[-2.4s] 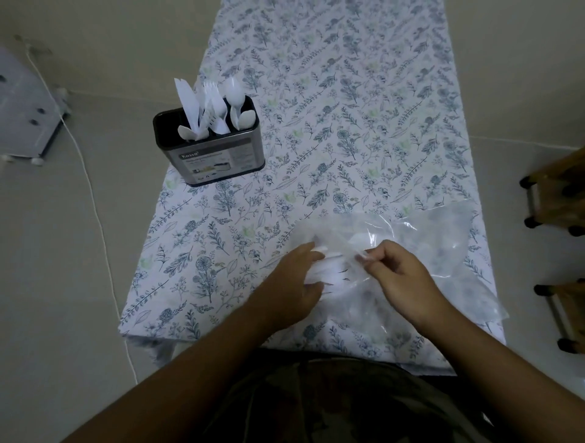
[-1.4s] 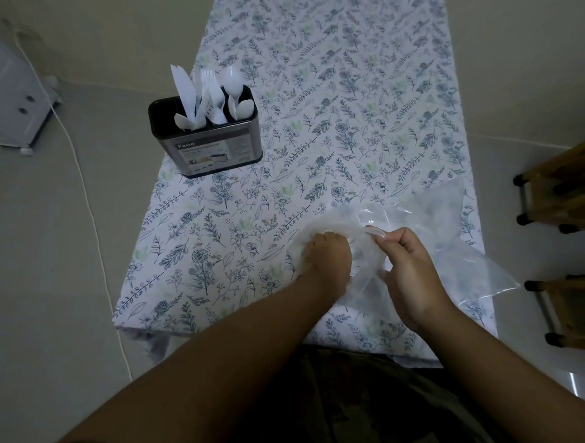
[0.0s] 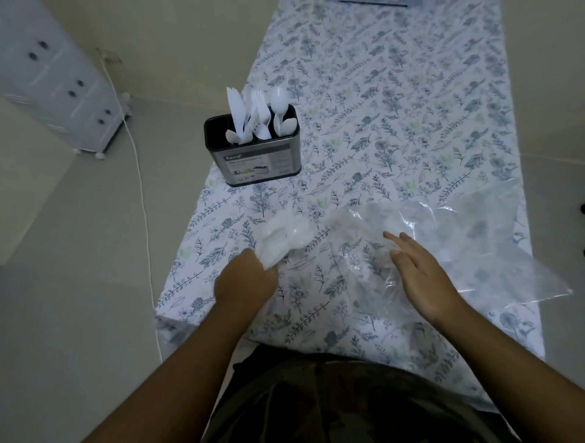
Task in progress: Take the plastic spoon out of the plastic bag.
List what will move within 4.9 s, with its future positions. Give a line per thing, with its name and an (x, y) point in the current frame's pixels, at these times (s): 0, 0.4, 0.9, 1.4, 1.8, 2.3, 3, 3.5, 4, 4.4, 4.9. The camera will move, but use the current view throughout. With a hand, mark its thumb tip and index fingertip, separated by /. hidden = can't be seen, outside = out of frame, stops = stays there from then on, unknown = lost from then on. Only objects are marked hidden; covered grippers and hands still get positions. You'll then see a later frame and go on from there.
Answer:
clear plastic bag: (439, 256) (439, 264) (420, 274) (414, 282) (425, 277) (421, 271) (434, 255) (445, 243) (422, 247) (408, 246) (427, 248)
bunch of mixed white plastic cutlery: (277, 241) (291, 234) (289, 240) stops
left hand: (275, 264)/(259, 264) (306, 258)/(267, 240) (353, 266)/(352, 273) (322, 265)/(330, 271) (327, 266)/(334, 283) (331, 263)/(339, 274) (356, 275)/(350, 267) (304, 283)/(301, 285) (326, 262)/(320, 263) (403, 281)/(400, 241) (388, 239)/(389, 209)
right hand: (394, 248)/(382, 230) (389, 260)/(379, 239) (414, 278)/(406, 246) (443, 270)/(439, 263) (459, 251)/(444, 244) (459, 245)/(446, 235) (382, 290)/(386, 296) (395, 292)/(404, 289) (395, 302)/(385, 308) (402, 310)/(426, 270) (396, 331)/(405, 282)

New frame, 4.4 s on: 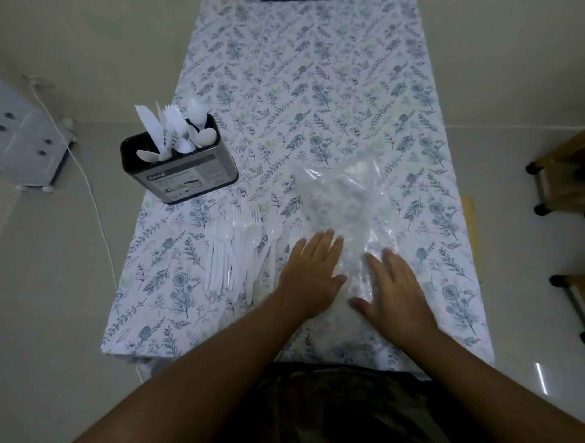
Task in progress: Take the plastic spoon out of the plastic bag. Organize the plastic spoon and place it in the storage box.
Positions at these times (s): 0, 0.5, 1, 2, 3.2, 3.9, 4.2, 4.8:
clear plastic bag: (349, 237) (369, 236) (365, 233) (348, 253) stops
bunch of mixed white plastic cutlery: (238, 251) (238, 251) (238, 251) (238, 251) (235, 245) (226, 248) (215, 250) (215, 250)
bunch of white plastic knives: hidden hidden hidden hidden hidden hidden (226, 233) (239, 248)
left hand: (345, 273)/(338, 234) (328, 234)/(326, 203) (333, 275)/(332, 241) (282, 267)/(272, 268) (231, 252)/(228, 253) (240, 250)/(220, 242) (227, 257)/(218, 245) (245, 269)/(231, 261)
right hand: (350, 301)/(370, 257) (343, 324)/(350, 273) (363, 262)/(350, 246) (311, 283)/(311, 252) (282, 287)/(279, 259) (290, 279)/(282, 261) (290, 279)/(282, 262) (261, 259)/(263, 251)

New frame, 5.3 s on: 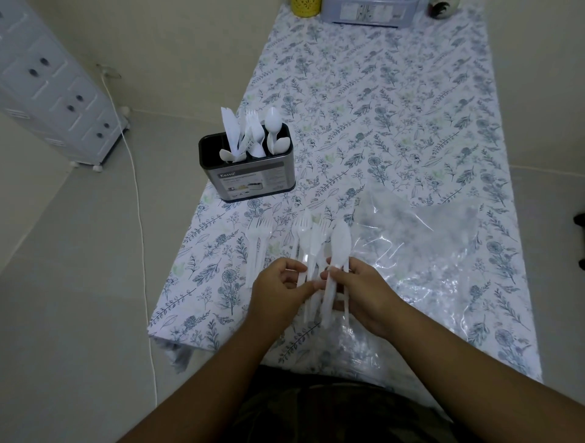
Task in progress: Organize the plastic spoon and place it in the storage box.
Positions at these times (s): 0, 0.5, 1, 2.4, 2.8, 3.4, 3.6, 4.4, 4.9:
bunch of mixed white plastic cutlery: (292, 256) (292, 256) (292, 256) (297, 253) (302, 248) (301, 248) (301, 248) (301, 248) (292, 254)
bunch of white plastic knives: (336, 269) (345, 276) (349, 288) (368, 291) (372, 292) (370, 292) (372, 293) (372, 284) (384, 295)
left hand: (323, 283)/(305, 271) (315, 278)/(305, 271) (308, 275)/(303, 272) (301, 255)/(291, 262) (294, 254)/(288, 251) (288, 249)/(282, 241) (289, 245)/(287, 238) (342, 289)/(340, 293) (297, 279)/(291, 260)
right hand: (332, 271)/(324, 267) (329, 288)/(324, 274) (335, 271)/(329, 273) (351, 287)/(346, 275) (356, 284)/(347, 281) (355, 286)/(345, 283) (355, 279)/(345, 283) (355, 276)/(352, 278) (365, 291)/(361, 286)

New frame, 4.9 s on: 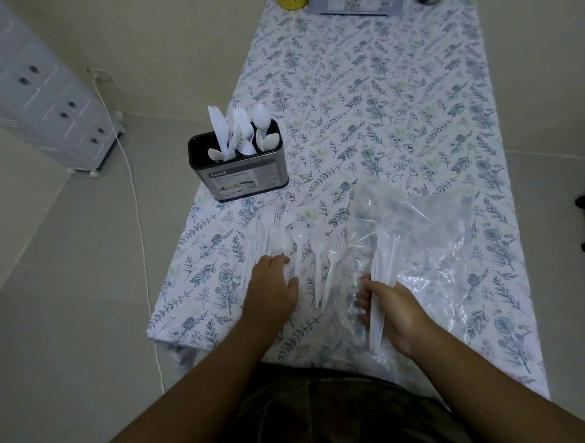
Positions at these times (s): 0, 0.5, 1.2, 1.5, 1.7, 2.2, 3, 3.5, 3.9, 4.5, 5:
bunch of white plastic knives: (381, 288) (389, 247) (367, 251) (370, 253) (370, 252) (340, 239) (305, 241) (206, 123) (184, 103) (201, 147) (197, 139)
left hand: (294, 275)/(287, 257) (305, 256)/(327, 266) (350, 257)/(357, 245) (360, 260)/(358, 242) (357, 263)/(359, 246) (341, 251)/(344, 247) (299, 242)/(306, 242) (189, 132)/(188, 116) (170, 116)/(167, 101) (180, 144)/(189, 147) (251, 249)/(242, 251)
right hand: (362, 284)/(358, 280) (370, 233)/(368, 236) (356, 258)/(350, 259) (359, 262)/(354, 254) (358, 263)/(355, 255) (338, 250)/(324, 240) (309, 232)/(291, 243) (202, 129)/(194, 121) (182, 110)/(176, 101) (194, 136)/(207, 153) (268, 209)/(269, 223)

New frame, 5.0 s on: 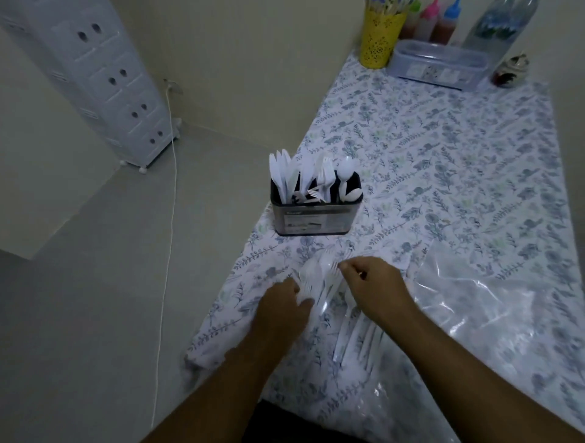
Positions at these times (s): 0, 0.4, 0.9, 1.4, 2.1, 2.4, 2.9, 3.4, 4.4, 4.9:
stack of white plastic forks: hidden hidden (298, 287) (356, 327) (391, 330) (396, 325) (417, 344) (438, 364) (422, 351) (403, 358)
left hand: (310, 293)/(298, 293) (308, 297)/(298, 303) (294, 301)/(291, 306) (360, 348)/(353, 345) (308, 313)/(312, 315) (383, 337)/(394, 324) (399, 323)/(393, 325) (376, 340)/(367, 329) (416, 364)/(404, 361) (323, 301)/(307, 286)
right hand: (344, 261)/(339, 275) (365, 321)/(357, 325) (362, 337)/(350, 335) (356, 321)/(343, 326) (386, 321)/(371, 323) (389, 313)/(374, 314) (407, 332)/(405, 347) (421, 358)/(417, 364) (403, 337)/(403, 354) (384, 354)/(391, 368)

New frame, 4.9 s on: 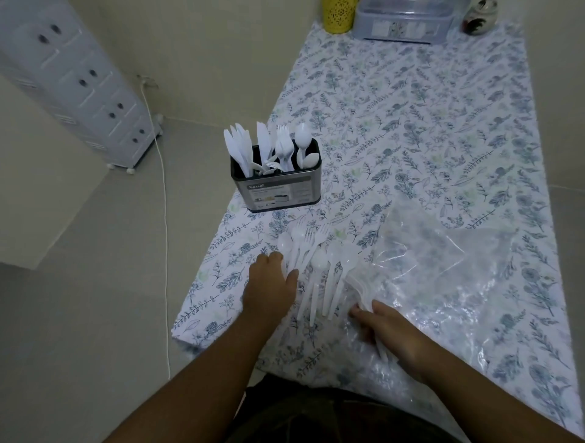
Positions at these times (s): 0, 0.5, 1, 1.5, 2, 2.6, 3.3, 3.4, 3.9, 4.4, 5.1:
stack of white plastic forks: (369, 311) (366, 315) (382, 304) (382, 309) (378, 306) (362, 289) (373, 312) (376, 311) (372, 302) (375, 300) (360, 287)
white plastic fork: (309, 254) (309, 254) (309, 254) (309, 254) (309, 254) (309, 254) (313, 252) (313, 251) (335, 277) hidden hidden
left hand: (295, 268)/(280, 257) (302, 265)/(288, 255) (288, 255)/(284, 261) (306, 247)/(294, 237) (297, 259)/(294, 254) (344, 279)/(342, 278) (306, 264)/(305, 256) (300, 262)/(302, 256) (327, 286)/(331, 269) (352, 296)/(364, 282) (357, 280)/(361, 271)
right hand: (352, 310)/(359, 321) (350, 320)/(349, 329) (365, 294)/(360, 304) (368, 302)/(358, 301) (363, 300)/(355, 301) (351, 280)/(343, 283) (360, 310)/(354, 304) (362, 309)/(356, 303) (359, 299)/(353, 295) (361, 294)/(352, 290) (363, 284)/(340, 278)

